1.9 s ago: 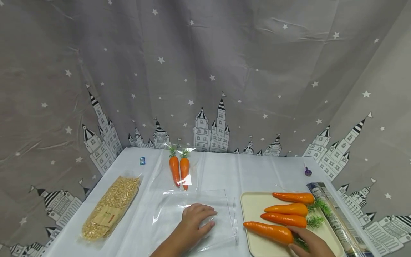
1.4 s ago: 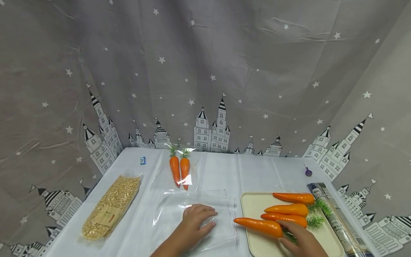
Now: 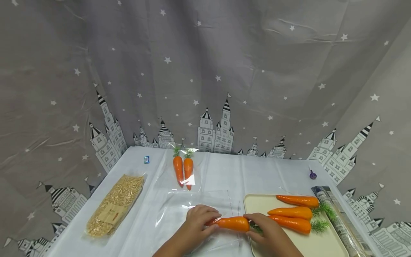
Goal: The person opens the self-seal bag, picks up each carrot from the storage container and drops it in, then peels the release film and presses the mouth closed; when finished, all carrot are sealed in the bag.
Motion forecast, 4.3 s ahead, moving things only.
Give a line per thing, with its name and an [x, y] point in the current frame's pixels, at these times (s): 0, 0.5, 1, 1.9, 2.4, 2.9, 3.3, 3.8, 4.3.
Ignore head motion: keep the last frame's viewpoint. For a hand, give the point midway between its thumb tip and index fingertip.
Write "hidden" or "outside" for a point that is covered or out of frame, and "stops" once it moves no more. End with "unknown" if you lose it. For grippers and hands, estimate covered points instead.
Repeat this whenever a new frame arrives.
orange carrot with green top: [230, 223] [225, 223] [221, 226] [215, 232] [212, 235] [208, 239] stops
right hand: [236, 224] [228, 223] [221, 227] [209, 232] [208, 231] [208, 234] [209, 234] [221, 221] [237, 216]

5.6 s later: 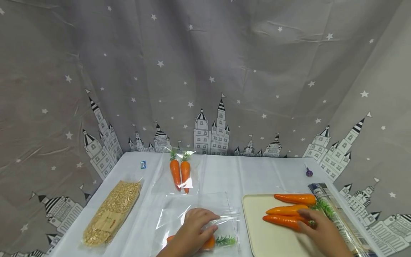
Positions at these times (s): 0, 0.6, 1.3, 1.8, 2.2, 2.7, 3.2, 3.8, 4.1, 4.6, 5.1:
orange carrot with green top: [286, 221] [287, 222] [289, 222] [289, 222] [289, 221] [287, 220] [278, 217] [262, 214] [256, 215] [243, 217] [233, 217]
right hand: [287, 216] [291, 220] [290, 223] [291, 225] [291, 225] [290, 224] [282, 219] [266, 216] [260, 217] [247, 218] [236, 217]

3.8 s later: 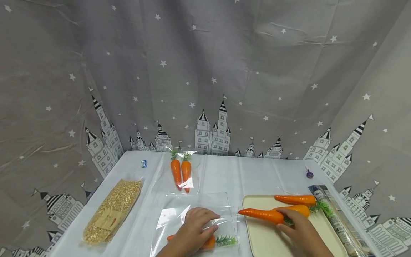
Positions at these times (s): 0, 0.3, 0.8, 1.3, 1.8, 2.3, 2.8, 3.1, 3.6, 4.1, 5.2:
orange carrot with green top: [263, 215] [257, 216] [244, 217] [234, 217] [226, 216] [223, 216] [220, 215] [218, 215] [210, 219] [182, 221] [184, 217]
right hand: [267, 217] [261, 217] [248, 218] [236, 217] [225, 217] [219, 217] [213, 215] [211, 216] [208, 218] [208, 218] [227, 216]

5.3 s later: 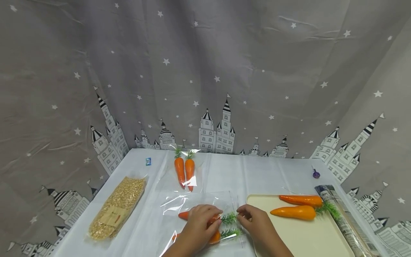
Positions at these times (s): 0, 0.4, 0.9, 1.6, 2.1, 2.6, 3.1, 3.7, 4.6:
orange carrot with green top: [213, 238] [214, 236] [214, 234] [216, 235] [214, 235] [217, 235] [220, 235] [224, 233] [235, 218]
orange carrot with green top: [186, 216] [186, 215] [186, 217] [208, 217] [203, 223] [204, 228] [206, 229] [209, 227] [218, 215]
clear self-seal plastic bag: [201, 226] [202, 226] [202, 226] [202, 226] [209, 228] [211, 229] [214, 228] [217, 226] [226, 213]
left hand: [214, 216] [213, 213] [213, 209] [212, 211] [194, 204] [193, 206] [194, 209] [194, 208] [195, 198]
right hand: [229, 214] [233, 223] [219, 240] [222, 227] [232, 215] [229, 216] [234, 213] [236, 208] [251, 193]

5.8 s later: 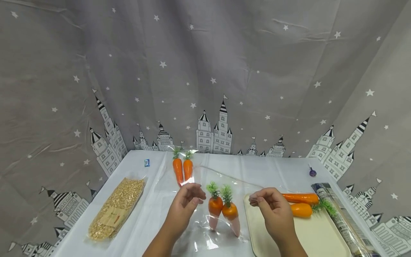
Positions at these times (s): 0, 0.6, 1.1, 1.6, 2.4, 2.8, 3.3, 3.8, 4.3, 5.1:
orange carrot with green top: [231, 216] [226, 218] [227, 218] [225, 219] [221, 218] hidden hidden hidden hidden [218, 224]
orange carrot with green top: [215, 210] [208, 211] [209, 212] [206, 212] [204, 212] [204, 213] stops
left hand: [193, 191] [193, 178] [189, 177] [189, 177] [192, 176] [192, 177] [192, 178] [194, 178] [196, 180] [197, 181]
right hand: [249, 195] [251, 198] [253, 193] [249, 191] [220, 214] [190, 193] [193, 179] [193, 177] [195, 177] [197, 178]

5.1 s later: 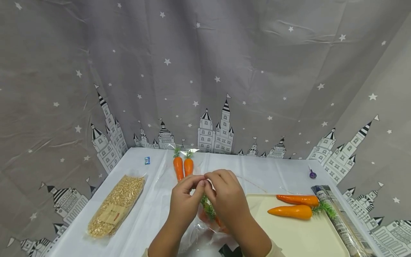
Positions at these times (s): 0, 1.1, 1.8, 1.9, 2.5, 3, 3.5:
right hand: [199, 178] [204, 178] [207, 179] [207, 179] [212, 176] [220, 173] [233, 171]

